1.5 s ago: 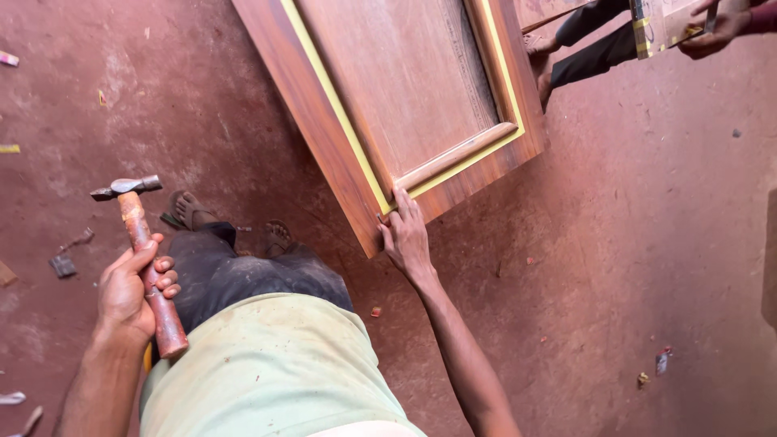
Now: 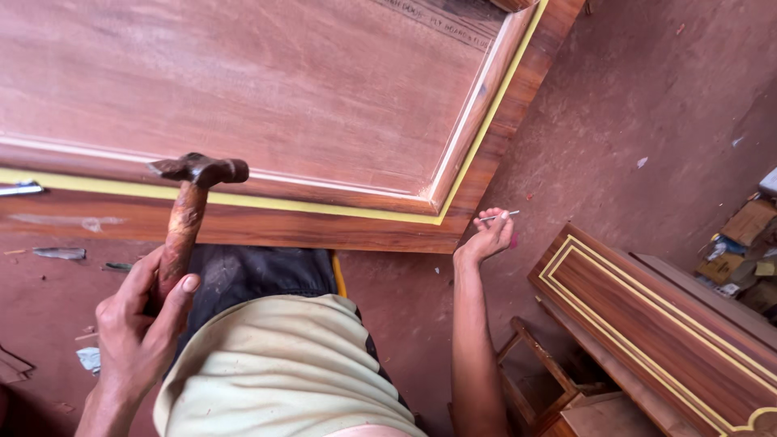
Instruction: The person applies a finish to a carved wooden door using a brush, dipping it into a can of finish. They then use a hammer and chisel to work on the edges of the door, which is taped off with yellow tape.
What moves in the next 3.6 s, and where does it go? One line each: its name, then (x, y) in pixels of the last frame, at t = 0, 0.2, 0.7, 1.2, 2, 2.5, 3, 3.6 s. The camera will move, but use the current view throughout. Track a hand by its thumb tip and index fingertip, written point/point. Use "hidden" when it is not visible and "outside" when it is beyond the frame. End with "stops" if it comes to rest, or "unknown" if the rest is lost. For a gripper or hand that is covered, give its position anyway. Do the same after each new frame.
hammer with wooden handle: (181, 233) (172, 212) (86, 231) (87, 264) (111, 247) (105, 241) (32, 218) outside
small thin metal nail: (499, 216) (483, 213) (436, 194) (449, 191) (428, 188) (414, 187) (327, 209) (206, 187)
left hand: (189, 283)/(176, 252) (180, 259)/(166, 226) (114, 257)/(98, 233) (113, 270)/(101, 251) (137, 260)/(120, 238) (134, 262)/(120, 242) (66, 257)/(34, 227) outside
right hand: (505, 212)/(494, 210) (482, 209)/(477, 206) (433, 184)/(441, 183) (440, 176)/(448, 176) (454, 140)/(451, 140) (414, 174)/(419, 173) (325, 196)/(332, 211) (206, 187)/(210, 187)

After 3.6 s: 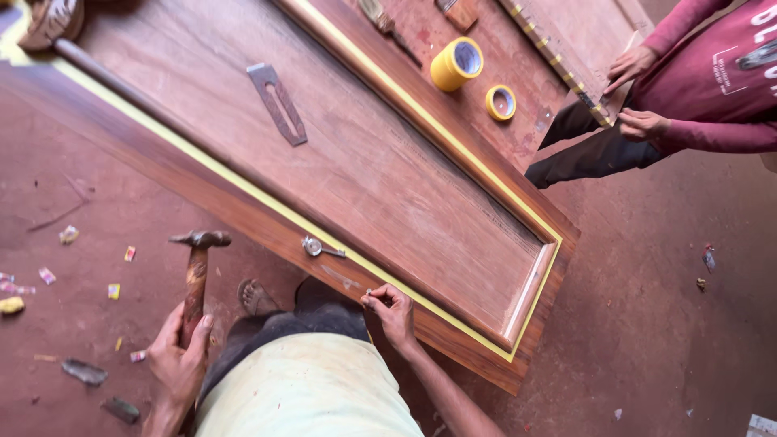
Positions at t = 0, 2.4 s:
left hand: (207, 319)/(194, 300) outside

